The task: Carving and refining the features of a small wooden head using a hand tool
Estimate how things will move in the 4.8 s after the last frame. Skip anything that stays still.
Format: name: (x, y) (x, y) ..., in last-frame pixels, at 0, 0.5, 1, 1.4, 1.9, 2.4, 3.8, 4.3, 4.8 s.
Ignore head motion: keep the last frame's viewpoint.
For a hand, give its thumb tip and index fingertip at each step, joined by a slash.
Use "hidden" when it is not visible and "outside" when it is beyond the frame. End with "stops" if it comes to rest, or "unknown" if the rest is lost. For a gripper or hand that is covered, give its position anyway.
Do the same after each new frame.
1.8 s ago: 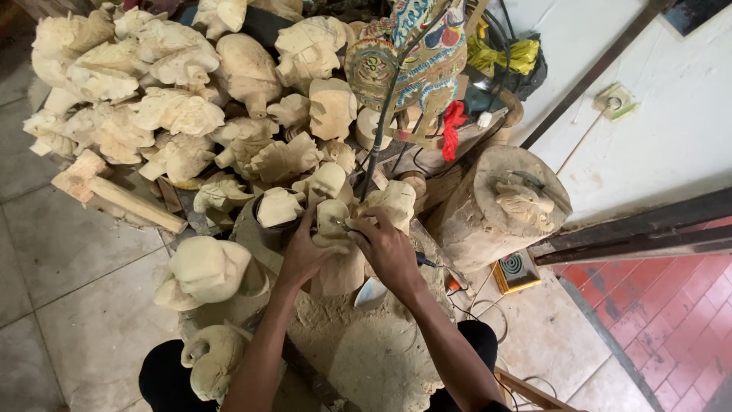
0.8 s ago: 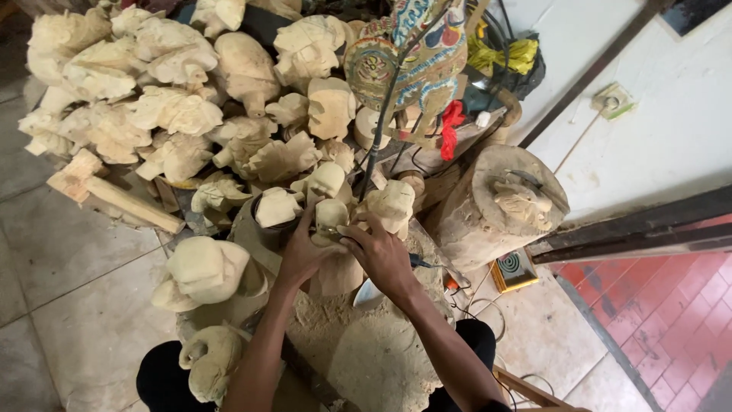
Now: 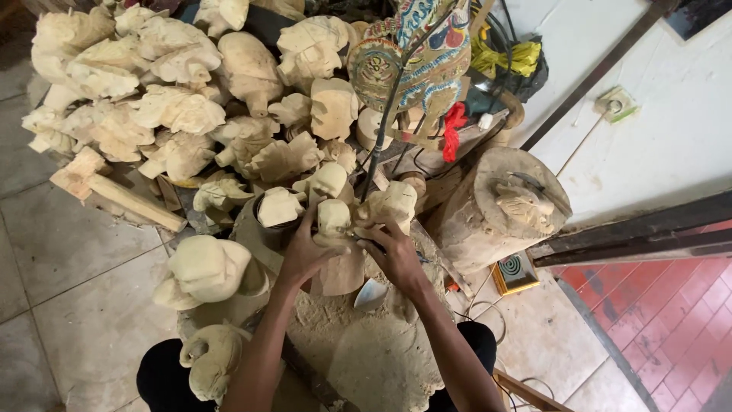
right hand: (355, 245)/(355, 236) (356, 244)/(358, 237) (366, 243)/(370, 234) (356, 243)/(358, 235) (357, 241)/(355, 232) (357, 239)/(356, 231) (356, 232)/(352, 224) (353, 241)/(350, 232) (351, 241)/(348, 233)

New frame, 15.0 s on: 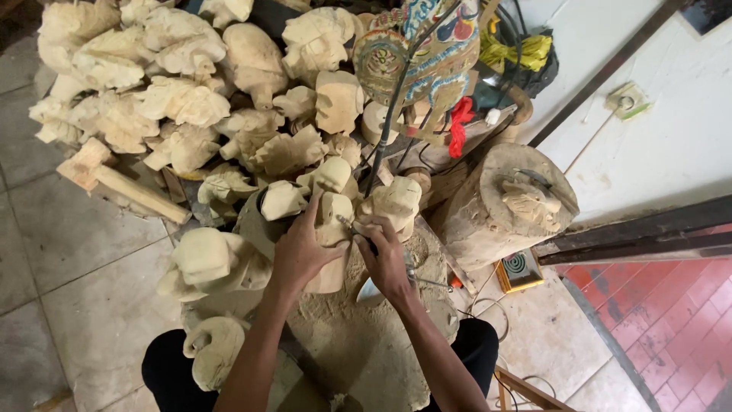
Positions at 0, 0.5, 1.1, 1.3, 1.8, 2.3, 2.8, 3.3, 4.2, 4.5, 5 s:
small pale wooden bust carving: (332, 237) (330, 240) (330, 241) (330, 240) (330, 239) (332, 243) (332, 242) (330, 242) (335, 248) (345, 252) (343, 246)
black corded rotary carving tool: (371, 244) (368, 248) (374, 241) (374, 240) (375, 239) (377, 239) (371, 247) (373, 247) (395, 235) (390, 238) (379, 237)
left hand: (349, 244)/(321, 188) (348, 250)/(319, 192) (347, 247)/(319, 190) (346, 247)/(319, 189) (348, 245)/(320, 190) (350, 254)/(326, 194) (351, 251)/(324, 192) (350, 253)/(323, 193) (349, 254)/(318, 197) (365, 261)/(340, 200) (362, 248)/(325, 207)
right hand: (355, 236)/(354, 226) (353, 241)/(351, 232) (362, 231)/(360, 223) (363, 229)/(361, 222) (359, 232)/(360, 228) (364, 229)/(364, 225) (354, 239)/(355, 233) (358, 239)/(358, 232) (385, 230)/(384, 219) (377, 234)/(375, 225) (365, 234)/(363, 230)

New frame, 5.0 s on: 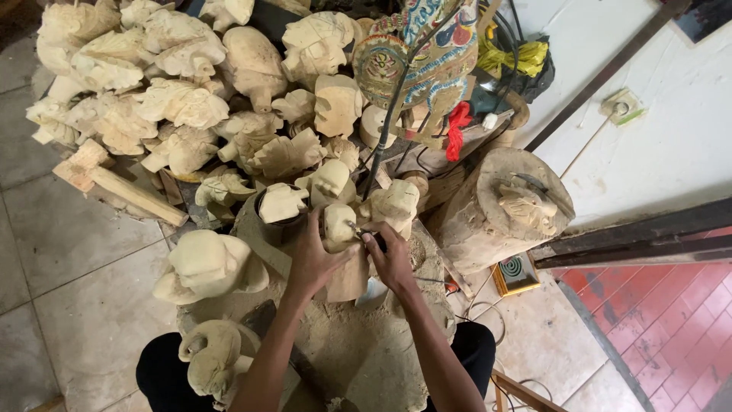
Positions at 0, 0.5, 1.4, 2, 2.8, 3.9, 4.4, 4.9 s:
left hand: (361, 250)/(325, 207) (347, 237)/(324, 200) stops

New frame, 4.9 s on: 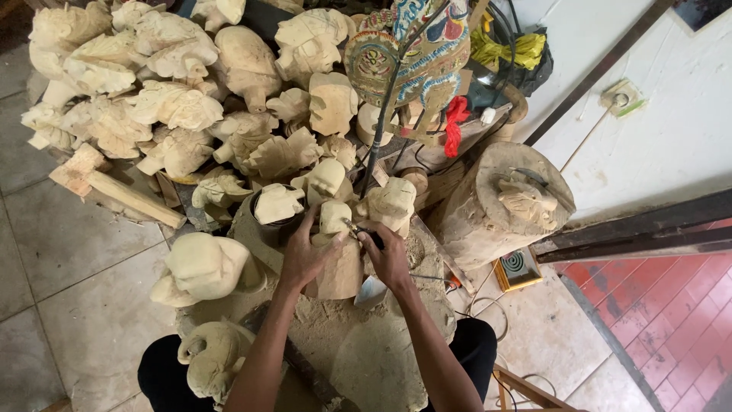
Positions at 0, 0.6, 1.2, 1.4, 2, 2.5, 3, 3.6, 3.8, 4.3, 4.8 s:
black corded rotary carving tool: (374, 238) (373, 237) (371, 235) (371, 234) (371, 233) (369, 236) (364, 236) (360, 236) stops
left hand: (346, 234)/(319, 199) (347, 249)/(319, 194) stops
right hand: (359, 235)/(359, 230) (360, 236)/(361, 229) (357, 237)/(357, 228) (358, 235)/(358, 227) (354, 233)/(353, 222) (351, 237)/(353, 226) (351, 239)/(351, 226) (345, 238)/(346, 228) (346, 236)/(348, 226) (341, 236)/(344, 228) (339, 239)/(346, 233)

